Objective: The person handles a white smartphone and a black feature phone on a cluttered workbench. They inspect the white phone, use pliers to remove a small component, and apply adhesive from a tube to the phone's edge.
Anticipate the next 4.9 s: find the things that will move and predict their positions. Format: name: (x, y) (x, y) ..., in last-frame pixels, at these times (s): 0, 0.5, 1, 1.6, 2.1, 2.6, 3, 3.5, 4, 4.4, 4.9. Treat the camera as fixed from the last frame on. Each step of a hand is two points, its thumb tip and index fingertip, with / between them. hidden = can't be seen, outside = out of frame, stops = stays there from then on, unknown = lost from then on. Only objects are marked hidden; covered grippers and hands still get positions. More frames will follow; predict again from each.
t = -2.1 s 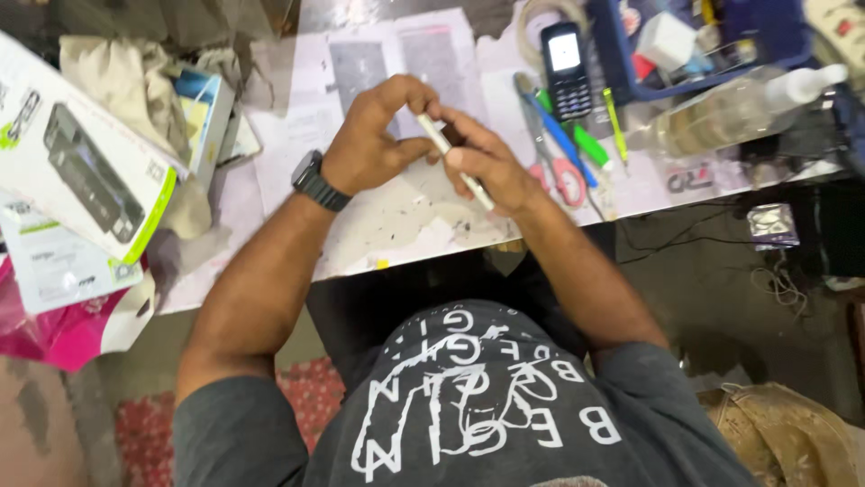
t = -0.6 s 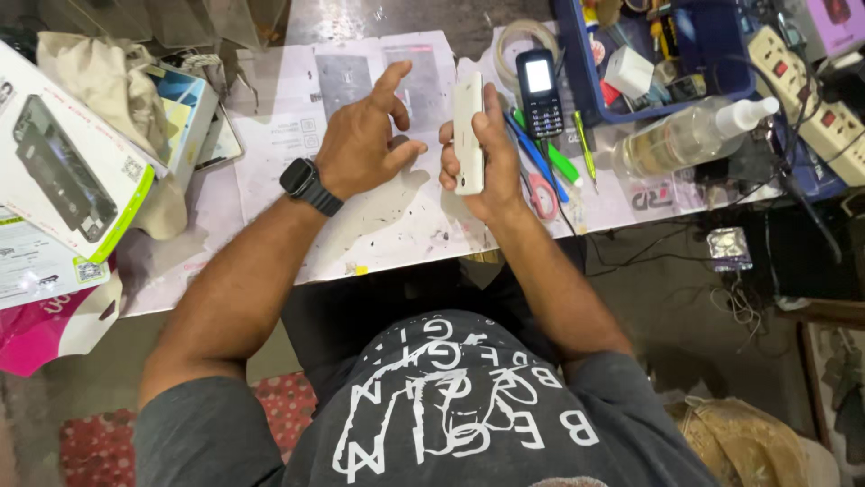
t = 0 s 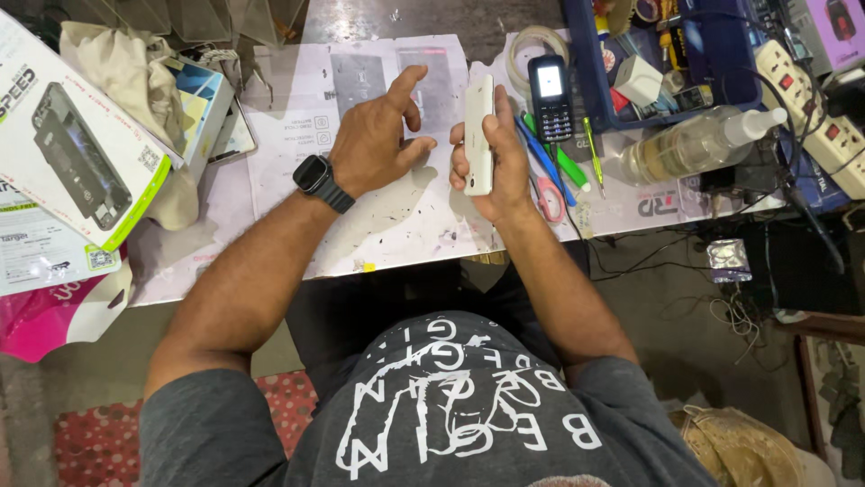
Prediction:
white smartphone: (478, 135) (501, 161) (485, 155) (463, 155) (442, 173) (441, 176) (445, 177) (443, 147) (454, 163) (444, 158) (412, 141)
left hand: (428, 146)/(420, 68) (422, 154)/(405, 143) (436, 152)/(427, 106) (413, 144)/(410, 134) (416, 152)/(415, 148) (417, 155)/(411, 163) (418, 158)/(414, 155) unknown
right hand: (492, 119)/(495, 85) (470, 185)/(528, 123) (499, 155)/(501, 102) (508, 133)/(444, 140) (459, 156)/(419, 141) (448, 167)/(427, 132) (455, 158)/(419, 151) (495, 162)/(446, 149) (433, 186)/(459, 130) (422, 176)/(458, 115) (422, 176)/(425, 147)

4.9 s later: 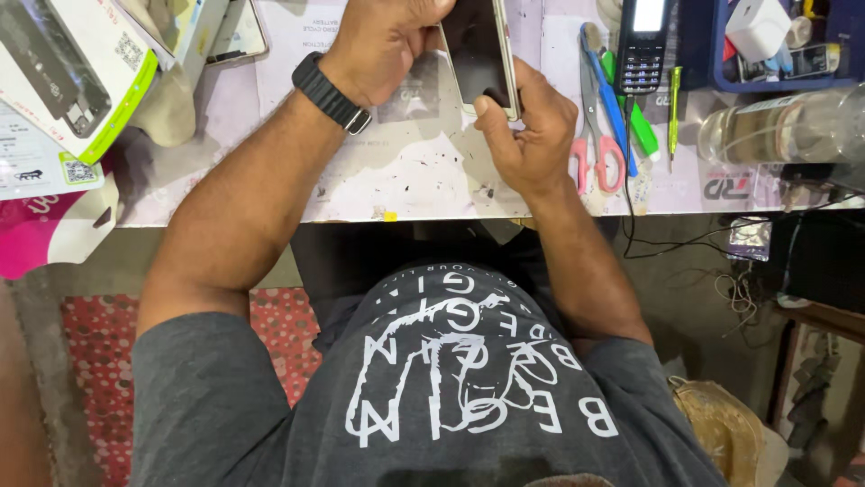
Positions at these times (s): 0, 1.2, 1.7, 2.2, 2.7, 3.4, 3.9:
white smartphone: (478, 47) (437, 59) (443, 64) (443, 66) (442, 61) (433, 68) (435, 68)
left hand: outside/(449, 3) outside/(458, 27) outside/(465, 22) outside/(462, 42) outside/(471, 23) outside/(448, 6) outside/(452, 3)
right hand: (482, 98)/(495, 59) (462, 113)/(461, 95) (459, 123)/(458, 81) stops

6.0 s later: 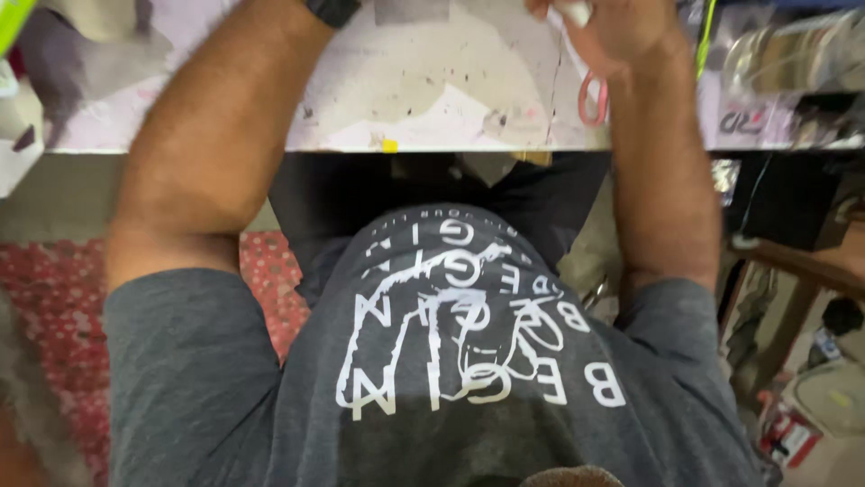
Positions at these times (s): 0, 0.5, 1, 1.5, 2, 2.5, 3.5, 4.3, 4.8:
black feature phone: outside outside outside outside outside outside outside (657, 6) (664, 1)

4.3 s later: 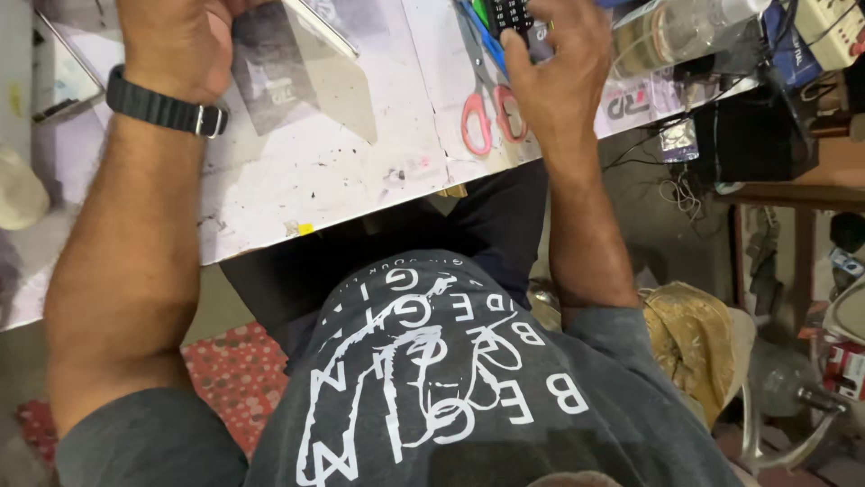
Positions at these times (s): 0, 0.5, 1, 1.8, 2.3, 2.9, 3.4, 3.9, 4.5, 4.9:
white smartphone: (322, 25) (307, 15) (307, 8) (306, 6) (315, 5) (326, 3) (324, 5) (328, 8) (328, 4) outside
black feature phone: (510, 12) (520, 3) outside outside (718, 46) (641, 27) (624, 31) (618, 27) outside outside
right hand: (502, 35)/(524, 10) (496, 37)/outside (500, 27)/outside (665, 65)/(585, 22) (750, 70)/(687, 32) (663, 77)/(599, 31) (651, 80)/(585, 72) (646, 75)/(586, 71) (510, 22)/outside (497, 6)/outside

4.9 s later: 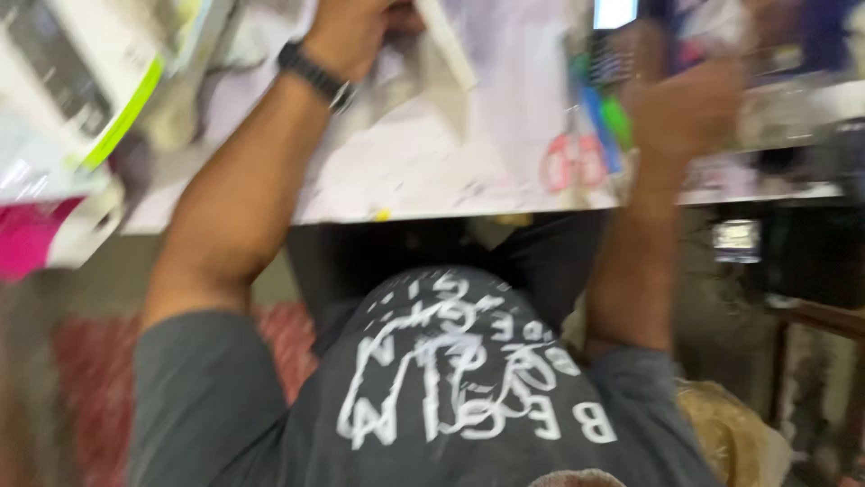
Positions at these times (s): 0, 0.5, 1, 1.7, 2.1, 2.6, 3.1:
white smartphone: (441, 30) (442, 49) (459, 39) (440, 20) (447, 25) (445, 28) (434, 18)
right hand: (587, 75)/(630, 51) (451, 66)/(450, 15) (459, 47)/outside (438, 67)/outside (436, 59)/outside (444, 49)/outside (422, 56)/(435, 7)

